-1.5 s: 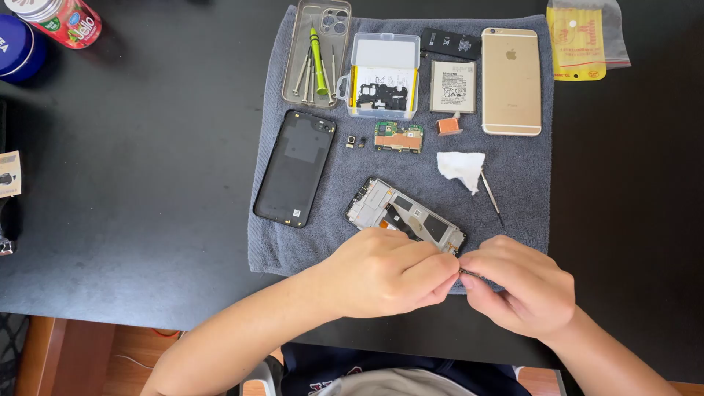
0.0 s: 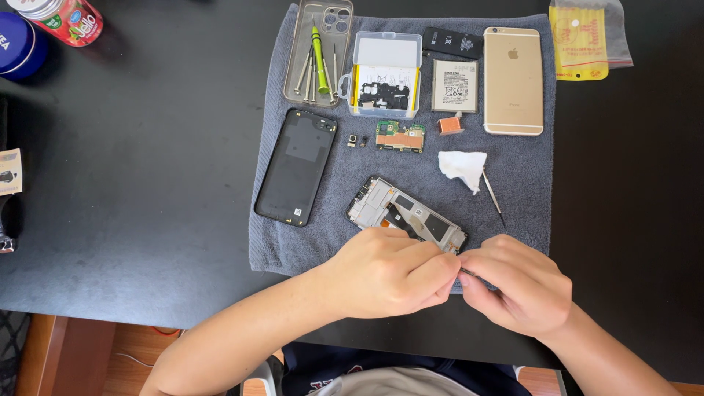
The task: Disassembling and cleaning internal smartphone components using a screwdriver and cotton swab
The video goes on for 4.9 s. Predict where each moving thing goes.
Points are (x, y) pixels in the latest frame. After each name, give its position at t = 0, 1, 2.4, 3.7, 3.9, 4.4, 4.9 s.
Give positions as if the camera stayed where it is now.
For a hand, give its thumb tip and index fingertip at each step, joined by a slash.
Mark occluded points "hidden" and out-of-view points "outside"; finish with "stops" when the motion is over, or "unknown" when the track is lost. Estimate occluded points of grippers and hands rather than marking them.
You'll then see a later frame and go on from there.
small green charging-port circuit board: (473, 275) (471, 278) (475, 279) (492, 287) (495, 286) stops
left hand: (440, 256)/(431, 273) (442, 263)/(442, 267) (446, 261)/(439, 272) (458, 292)/(457, 288) (464, 295)/(458, 290) (463, 286)/(455, 289) (461, 291)/(451, 294)
right hand: (464, 272)/(462, 265) (464, 275)/(461, 266) (464, 282)/(460, 271) (480, 288)/(480, 291) (482, 288)/(484, 293) (479, 295)/(480, 289) (482, 293)/(481, 295)

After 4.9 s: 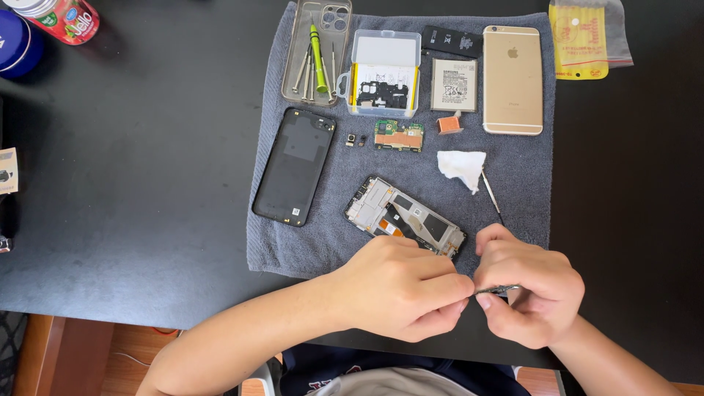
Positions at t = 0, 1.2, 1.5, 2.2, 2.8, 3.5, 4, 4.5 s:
small green charging-port circuit board: (496, 289) (441, 262) (453, 242) (461, 245) (456, 231) stops
left hand: (459, 291)/(449, 294) (440, 227)/(441, 212) (417, 199)/(411, 173) (445, 250)/(456, 246) (440, 235)/(446, 226) (437, 242)/(448, 228) (438, 242)/(439, 232) (446, 250)/(442, 242)
right hand: (480, 293)/(480, 295) (447, 266)/(438, 258) (462, 250)/(457, 241) (476, 230)/(470, 224) (480, 228)/(477, 233) (479, 224)/(478, 219) (477, 228)/(471, 197) (469, 242)/(477, 231)

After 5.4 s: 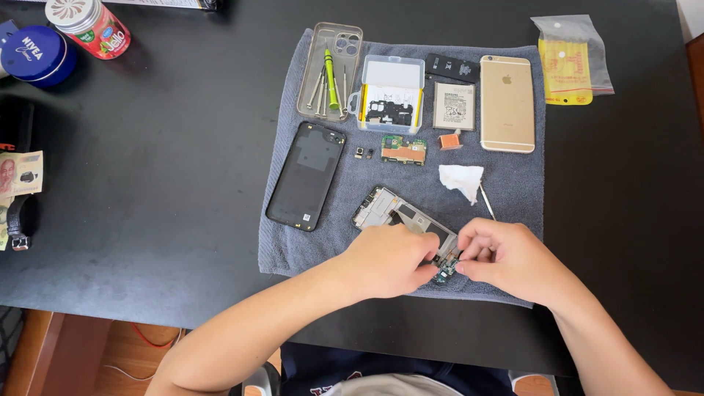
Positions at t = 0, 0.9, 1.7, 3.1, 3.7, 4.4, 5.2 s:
left hand: (428, 260)/(419, 263) (438, 268)/(442, 248) (438, 267)/(440, 241) (423, 217)/(425, 213) (428, 209)/(427, 212) (404, 215)/(397, 213) (392, 217)/(384, 220)
right hand: (465, 268)/(461, 258) (461, 266)/(459, 249) (462, 262)/(460, 248) (465, 260)/(463, 255) (464, 260)/(469, 256) (463, 257)/(455, 229) (454, 249)/(444, 241)

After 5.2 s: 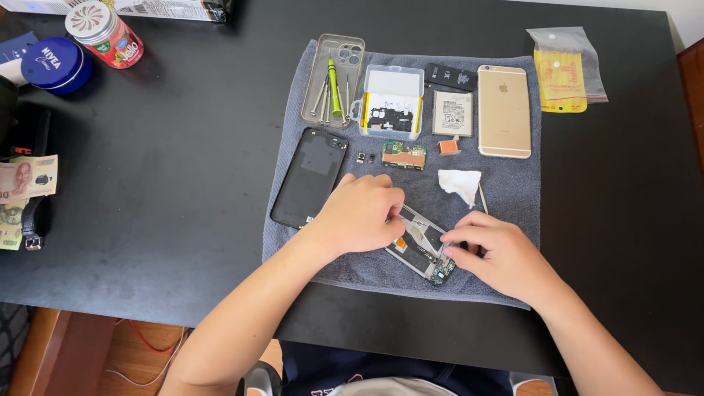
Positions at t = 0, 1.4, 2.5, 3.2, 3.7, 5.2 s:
left hand: (393, 219)/(385, 222) (382, 222)/(394, 205) (391, 226)/(393, 222) (389, 207)/(382, 215) (380, 209)/(382, 215) (381, 220)/(377, 217)
right hand: (454, 251)/(443, 243) (445, 253)/(432, 231) stops

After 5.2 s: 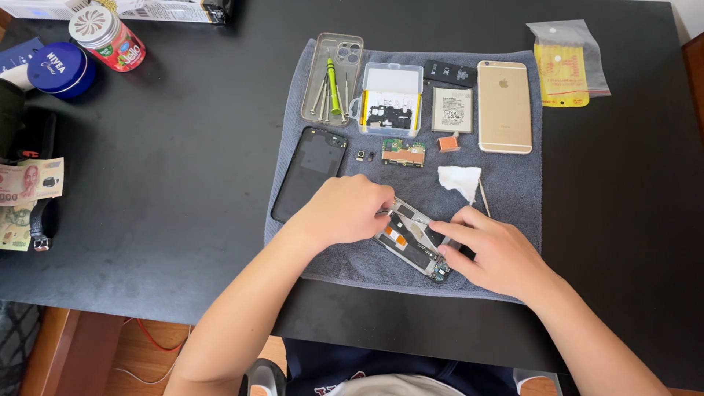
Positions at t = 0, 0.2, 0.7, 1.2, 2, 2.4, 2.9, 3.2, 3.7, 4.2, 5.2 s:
left hand: (381, 217)/(377, 214) (385, 215)/(375, 219) (381, 211)/(376, 215) (389, 216)/(381, 222) (381, 220)/(375, 227) (376, 212)/(371, 220) (388, 209)/(396, 211) (384, 226)/(394, 220) (389, 225)/(399, 220) (404, 226)/(405, 232) (408, 227)/(405, 234)
right hand: (443, 249)/(431, 227) (443, 251)/(432, 228) (444, 249)/(432, 226) (443, 249)/(431, 227) (443, 250)/(432, 227) (443, 250)/(431, 228) (446, 246)/(434, 223) (451, 241)/(438, 221) (458, 233)/(445, 216) (458, 251)/(454, 262) (459, 265)/(444, 269)

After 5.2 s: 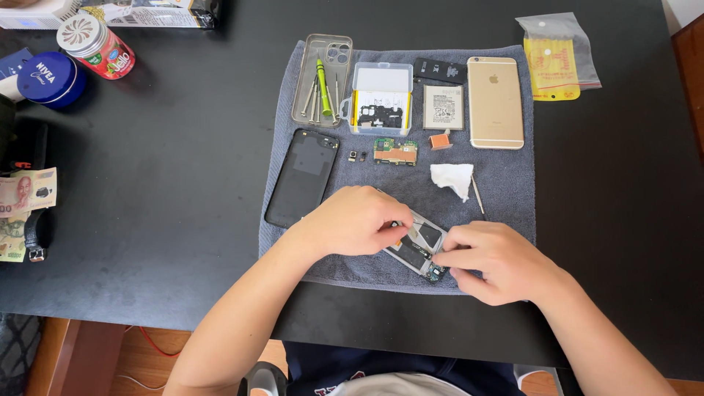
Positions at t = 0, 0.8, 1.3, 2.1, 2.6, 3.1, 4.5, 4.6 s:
left hand: (401, 227)/(398, 234) (415, 258)/(416, 263) (412, 257)/(415, 262) (421, 259)/(419, 265) (419, 253)/(417, 255) (413, 257)/(411, 259) (414, 252)/(432, 243) (416, 252)/(425, 245)
right hand: (453, 263)/(439, 268) (460, 250)/(464, 268) (458, 249)/(468, 266) (455, 250)/(460, 258) (450, 256)/(451, 259) (451, 258)/(449, 258) (457, 260)/(460, 253) (456, 260)/(462, 253)

